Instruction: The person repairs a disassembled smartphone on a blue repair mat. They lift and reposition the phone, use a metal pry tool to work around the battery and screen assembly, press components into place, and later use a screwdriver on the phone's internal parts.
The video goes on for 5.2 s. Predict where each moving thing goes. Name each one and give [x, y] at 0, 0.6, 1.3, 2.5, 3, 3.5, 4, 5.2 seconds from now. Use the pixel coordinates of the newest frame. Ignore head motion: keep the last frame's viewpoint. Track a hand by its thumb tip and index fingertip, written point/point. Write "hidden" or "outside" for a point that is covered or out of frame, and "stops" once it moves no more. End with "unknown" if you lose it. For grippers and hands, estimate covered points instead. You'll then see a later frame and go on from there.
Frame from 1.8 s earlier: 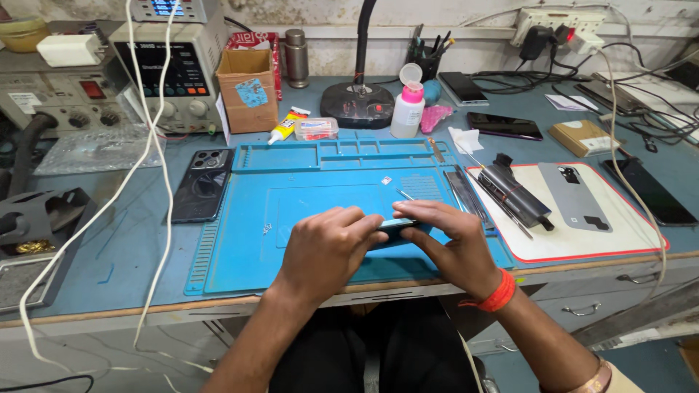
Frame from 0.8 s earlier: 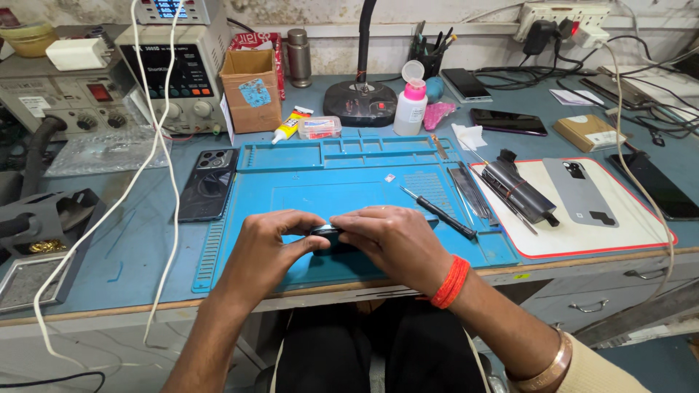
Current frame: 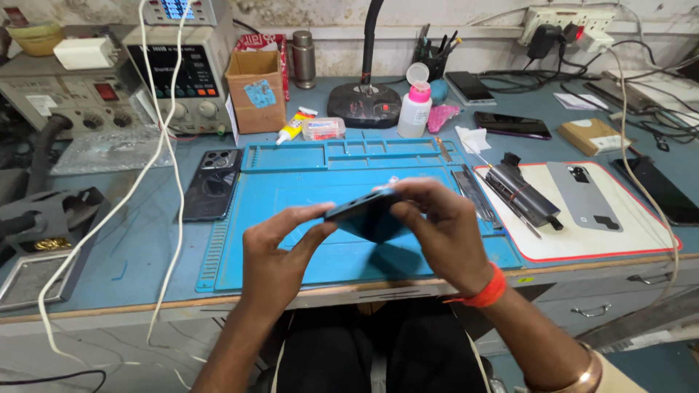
light blue smartphone with back cover removed: [368, 215] [380, 222] [390, 233] [365, 212] [374, 215] [376, 219] [368, 222] [392, 170]
left hand: [334, 228]/[328, 203] [367, 219]/[365, 198] [381, 235]/[376, 223] [349, 228]/[343, 201] [366, 226]/[364, 191] [358, 230]/[350, 215] [325, 251]/[317, 223] [325, 226]/[322, 211]
right hand: [395, 208]/[392, 189] [404, 214]/[397, 195] [403, 232]/[396, 214] [387, 212]/[384, 194] [400, 214]/[391, 194] [420, 207]/[414, 197] [419, 209]/[412, 200] [419, 203]/[421, 182]

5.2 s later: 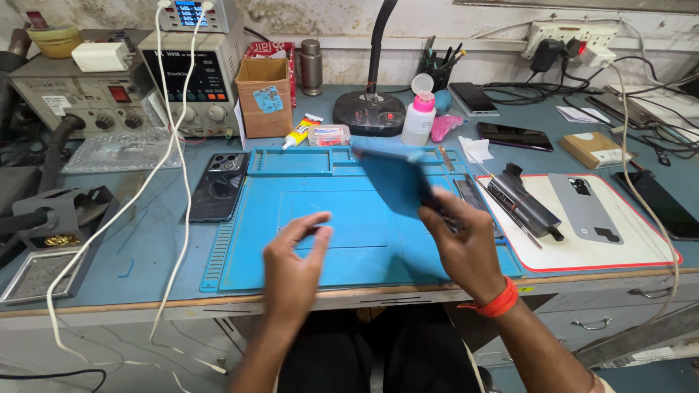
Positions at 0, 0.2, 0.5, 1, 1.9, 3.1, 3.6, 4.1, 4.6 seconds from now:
light blue smartphone with back cover removed: [395, 177] [369, 218] [368, 231] [367, 238] [377, 239] stops
black precision screwdriver: [420, 206] [420, 206] [420, 206] [420, 206] [426, 200] [389, 208] [386, 201] [382, 199] [370, 213]
left hand: [327, 231]/[325, 216] [281, 227]/[278, 216] [280, 232]/[277, 227] [280, 230]/[275, 227] [303, 243]/[307, 223] [328, 238]/[334, 204] [334, 238]/[332, 197] [344, 244]/[345, 202] [342, 264]/[350, 218]
right hand: [422, 211]/[423, 190] [406, 232]/[393, 214] [399, 245]/[382, 226] [400, 259]/[378, 238] [426, 206]/[435, 194] [394, 205]/[402, 187] [392, 199]/[401, 179] [388, 202]/[387, 173] [367, 216]/[364, 187]

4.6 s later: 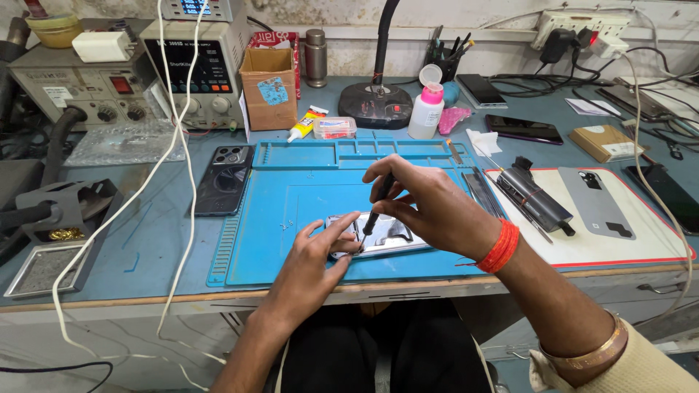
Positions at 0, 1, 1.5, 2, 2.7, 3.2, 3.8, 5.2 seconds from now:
black precision screwdriver: [378, 207] [368, 206] [365, 208] [367, 206] [365, 191] [368, 191] [389, 182] [452, 200]
left hand: [348, 259]/[356, 212] [337, 234]/[336, 228] [338, 232]/[336, 225] [337, 233]/[337, 229] [336, 238]/[339, 226] [331, 240]/[342, 231] [331, 241]/[340, 232] [360, 256]/[361, 202]
right hand: [375, 210]/[372, 181] [359, 219]/[352, 193] [353, 217]/[352, 181] [359, 215]/[365, 185] [361, 191]/[366, 156] [364, 193]/[371, 158] [384, 180]/[394, 146] [454, 207]/[450, 194]

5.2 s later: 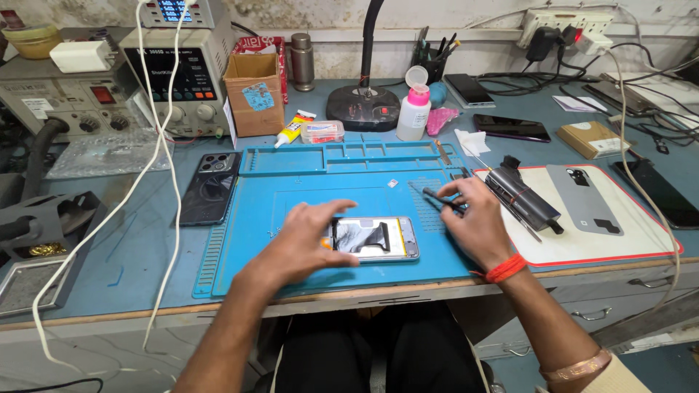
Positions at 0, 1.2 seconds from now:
black precision screwdriver: [443, 201] [377, 191]
left hand: [352, 260]/[352, 206] [316, 234]/[310, 228]
right hand: [445, 207]/[441, 194] [381, 187]/[395, 152]

